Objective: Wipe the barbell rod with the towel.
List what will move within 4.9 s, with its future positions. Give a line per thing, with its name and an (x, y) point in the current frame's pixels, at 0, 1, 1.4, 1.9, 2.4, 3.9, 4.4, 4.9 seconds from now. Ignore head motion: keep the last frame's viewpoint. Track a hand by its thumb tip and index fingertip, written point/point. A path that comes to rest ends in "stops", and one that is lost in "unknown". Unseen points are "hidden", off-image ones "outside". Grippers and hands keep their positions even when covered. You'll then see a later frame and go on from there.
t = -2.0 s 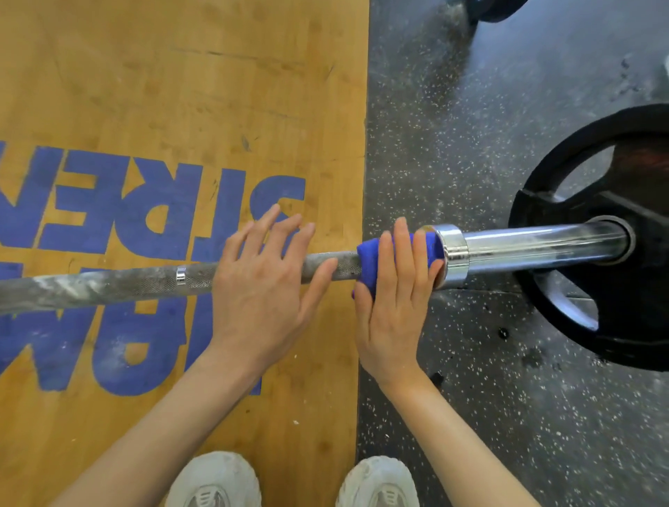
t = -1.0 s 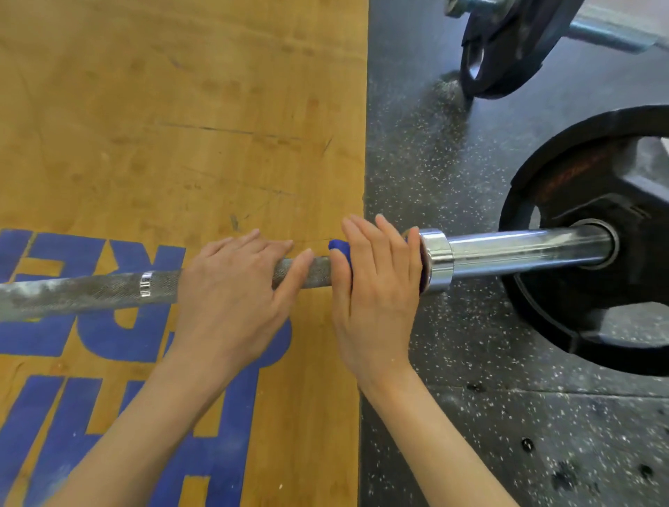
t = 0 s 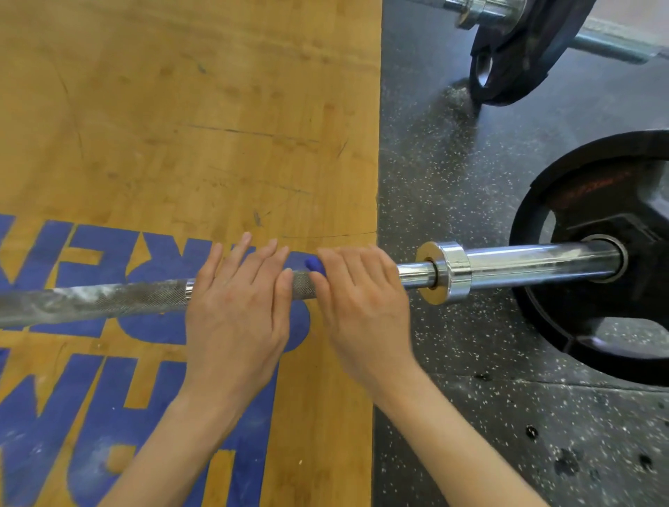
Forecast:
blue folded towel: (349, 274) (379, 279) (352, 282) (351, 305) hidden (376, 502) outside outside
steel barbell with black weight plate: (303, 284) (319, 290) (309, 291) (306, 317) (305, 361) outside outside outside
left hand: (279, 268)/(276, 251) (280, 276)/(281, 260) (280, 278)/(283, 269) (280, 309)/(286, 293) (284, 359)/(290, 327) outside/(292, 448) outside/(283, 456) outside
right hand: (327, 261)/(326, 256) (358, 261)/(353, 270) (333, 268)/(328, 272) (323, 322)/(328, 291) (310, 332)/(313, 328) outside/(338, 493) outside/(345, 504) outside

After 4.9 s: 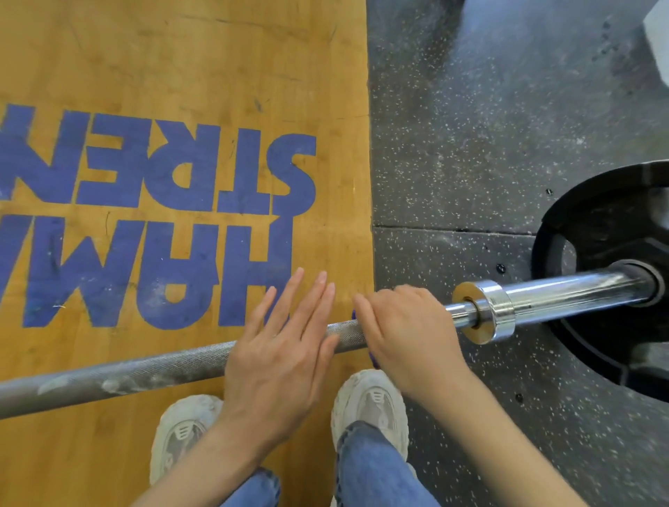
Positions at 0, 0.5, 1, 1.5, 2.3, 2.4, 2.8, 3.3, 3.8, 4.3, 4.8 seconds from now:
blue folded towel: (390, 312) (396, 346) (399, 344) (394, 298) (355, 223) (375, 225) (392, 218) (369, 229) (375, 197) (336, 164) (324, 114)
steel barbell with black weight plate: (345, 336) (349, 357) (351, 355) (347, 319) (320, 248) (330, 243) (334, 241) (326, 246) (326, 218) (305, 177) (297, 141)
left hand: (328, 327)/(323, 284) (339, 361)/(331, 320) (341, 359)/(329, 322) (329, 308)/(325, 286) (308, 219)/(308, 224) (306, 217)/(307, 221) (308, 216)/(308, 208) (307, 248)/(296, 208) (300, 209)/(295, 192) (283, 158)/(283, 152) (275, 119)/(277, 117)
right hand: (361, 305)/(364, 318) (372, 332)/(372, 355) (377, 319)/(377, 316) (381, 304)/(374, 278) (339, 231)/(333, 205) (366, 227)/(360, 201) (372, 224)/(374, 195) (356, 243)/(359, 204) (354, 207)/(353, 178) (332, 161)/(324, 139) (311, 120)/(307, 102)

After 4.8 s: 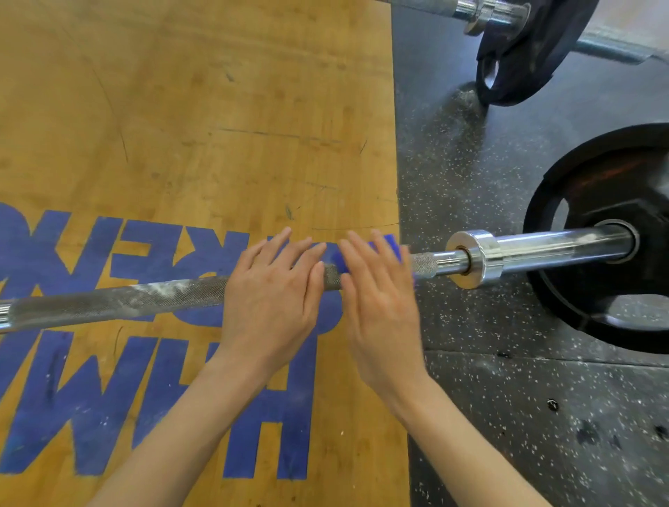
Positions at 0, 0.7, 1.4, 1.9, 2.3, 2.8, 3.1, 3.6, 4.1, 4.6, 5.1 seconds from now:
blue folded towel: (366, 256) (361, 240) (343, 236) (380, 222) (348, 224) (353, 248) (356, 263) (369, 306) (369, 326) (376, 368) (384, 414)
steel barbell with black weight plate: (333, 276) (314, 258) (309, 255) (319, 238) (312, 237) (317, 259) (316, 281) (323, 321) (317, 351) (327, 384) (332, 448)
left hand: (313, 259)/(312, 247) (295, 253)/(296, 234) (294, 244)/(295, 230) (294, 224)/(295, 217) (290, 223)/(292, 211) (294, 254)/(295, 235) (294, 278)/(296, 252) (304, 333)/(304, 291) (299, 352)/(296, 315) (306, 400)/(303, 354) (315, 479)/(308, 403)
right hand: (353, 268)/(346, 238) (333, 221)/(335, 200) (319, 239)/(322, 208) (361, 227)/(363, 198) (331, 209)/(329, 219) (333, 230)/(332, 223) (332, 266)/(332, 246) (344, 322)/(340, 287) (339, 314)/(339, 330) (360, 341)/(359, 372) (343, 378)/(349, 407)

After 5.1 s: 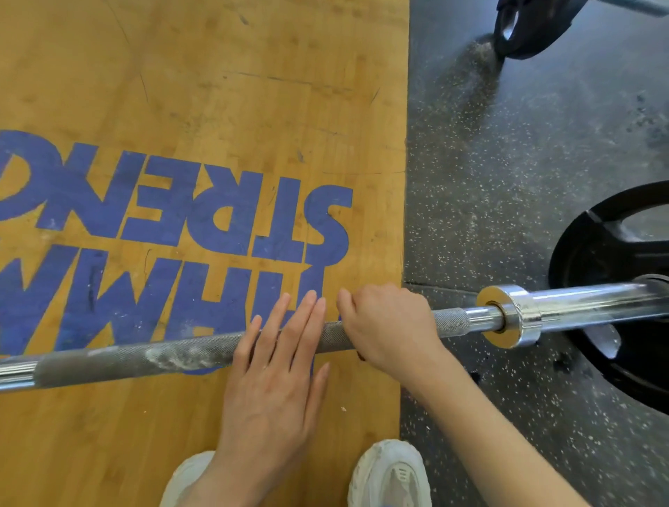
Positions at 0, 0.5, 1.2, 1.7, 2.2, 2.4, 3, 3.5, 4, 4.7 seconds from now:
blue folded towel: (381, 311) (386, 350) (343, 345) (377, 321) (373, 318) (344, 304) (334, 246) (342, 207) (352, 216) (351, 207)
steel barbell with black weight plate: (336, 337) (338, 364) (322, 361) (325, 340) (322, 331) (308, 324) (300, 264) (305, 226) (307, 222) (302, 221)
left hand: (321, 358)/(317, 302) (322, 389)/(315, 324) (298, 378)/(285, 316) (298, 353)/(289, 295) (298, 341)/(288, 285) (296, 330)/(287, 279) (292, 259)/(280, 229) (287, 218)/(279, 202) (287, 220)/(277, 190) (279, 253)/(268, 196)
right hand: (347, 283)/(352, 309) (364, 323)/(365, 353) (325, 360)/(321, 319) (351, 332)/(350, 294) (362, 323)/(356, 286) (326, 315)/(323, 281) (321, 256)/(320, 226) (324, 221)/(324, 191) (352, 212)/(340, 190) (325, 215)/(328, 185)

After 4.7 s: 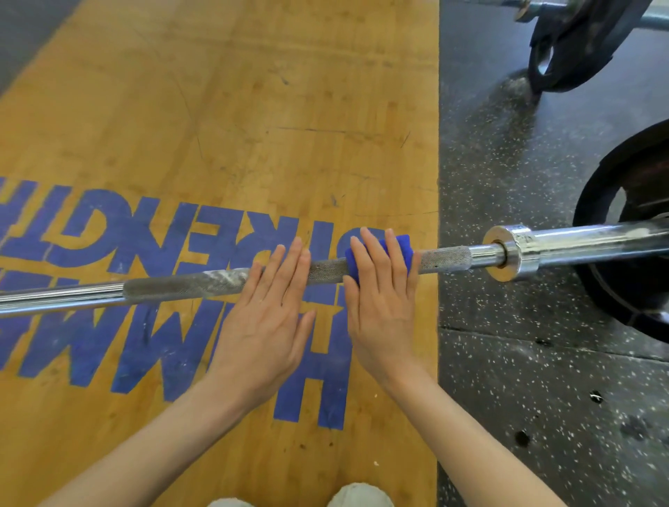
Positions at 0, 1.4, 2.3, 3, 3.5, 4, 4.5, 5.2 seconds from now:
blue folded towel: (379, 258) (360, 222) (371, 197) (372, 176) (369, 179) (329, 203) (348, 216) (337, 242)
steel barbell with black weight plate: (332, 272) (323, 234) (327, 213) (320, 187) (320, 192) (292, 213) (308, 228) (294, 258)
left hand: (311, 303)/(301, 249) (317, 260)/(300, 210) (315, 231)/(297, 194) (304, 199)/(286, 156) (279, 194)/(261, 158) (276, 214)/(263, 178) (279, 236)/(266, 194) (281, 272)/(269, 228)
right hand: (354, 267)/(357, 236) (345, 228)/(349, 199) (354, 202)/(359, 175) (359, 160)/(358, 172) (357, 169)/(351, 181) (307, 201)/(311, 188) (335, 203)/(332, 215) (305, 233)/(313, 251)

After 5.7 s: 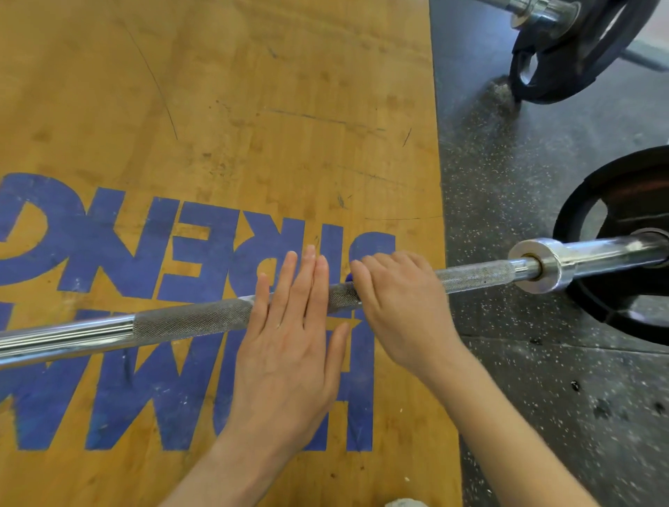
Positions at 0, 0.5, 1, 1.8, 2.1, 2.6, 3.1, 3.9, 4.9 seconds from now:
blue folded towel: (388, 278) (388, 293) (397, 326) (404, 373) (417, 391) (438, 421) (428, 437) (408, 407) (352, 327)
steel barbell with black weight plate: (343, 297) (343, 311) (351, 345) (363, 400) (374, 413) (380, 445) (378, 468) (362, 431) (302, 348)
left hand: (337, 314)/(313, 256) (333, 316)/(311, 272) (342, 360)/(321, 304) (357, 432)/(333, 358) (351, 416)/(328, 349) (364, 455)/(336, 379) (362, 476)/(345, 394) (355, 421)/(340, 348) (279, 353)/(272, 290)
right hand: (369, 269)/(366, 287) (374, 287)/(366, 299) (374, 334)/(371, 330) (382, 389)/(371, 369) (391, 378)/(405, 407) (409, 391)/(418, 395) (424, 444)/(396, 412) (385, 425)/(377, 376) (331, 343)/(326, 301)

